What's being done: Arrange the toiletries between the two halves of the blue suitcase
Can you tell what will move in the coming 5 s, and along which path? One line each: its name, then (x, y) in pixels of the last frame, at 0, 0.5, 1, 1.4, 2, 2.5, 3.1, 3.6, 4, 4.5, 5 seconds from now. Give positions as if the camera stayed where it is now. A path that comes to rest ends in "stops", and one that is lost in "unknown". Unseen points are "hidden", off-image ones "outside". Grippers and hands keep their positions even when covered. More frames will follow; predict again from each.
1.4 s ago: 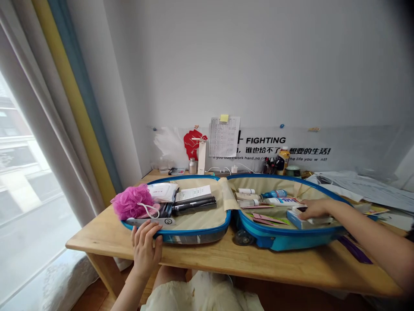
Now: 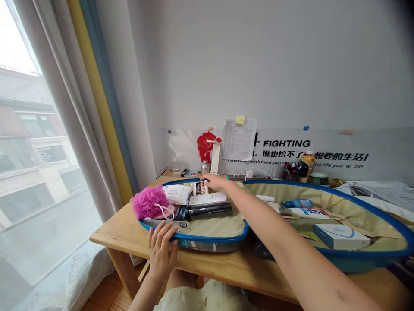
white and blue box: (341, 236) (341, 236) (343, 234) (241, 177) (216, 187) stops
flat pink and green packets: (306, 237) (306, 237) (306, 237) (306, 237) (306, 237) (306, 237) (306, 237) (298, 221) (294, 211) (207, 191) (204, 199)

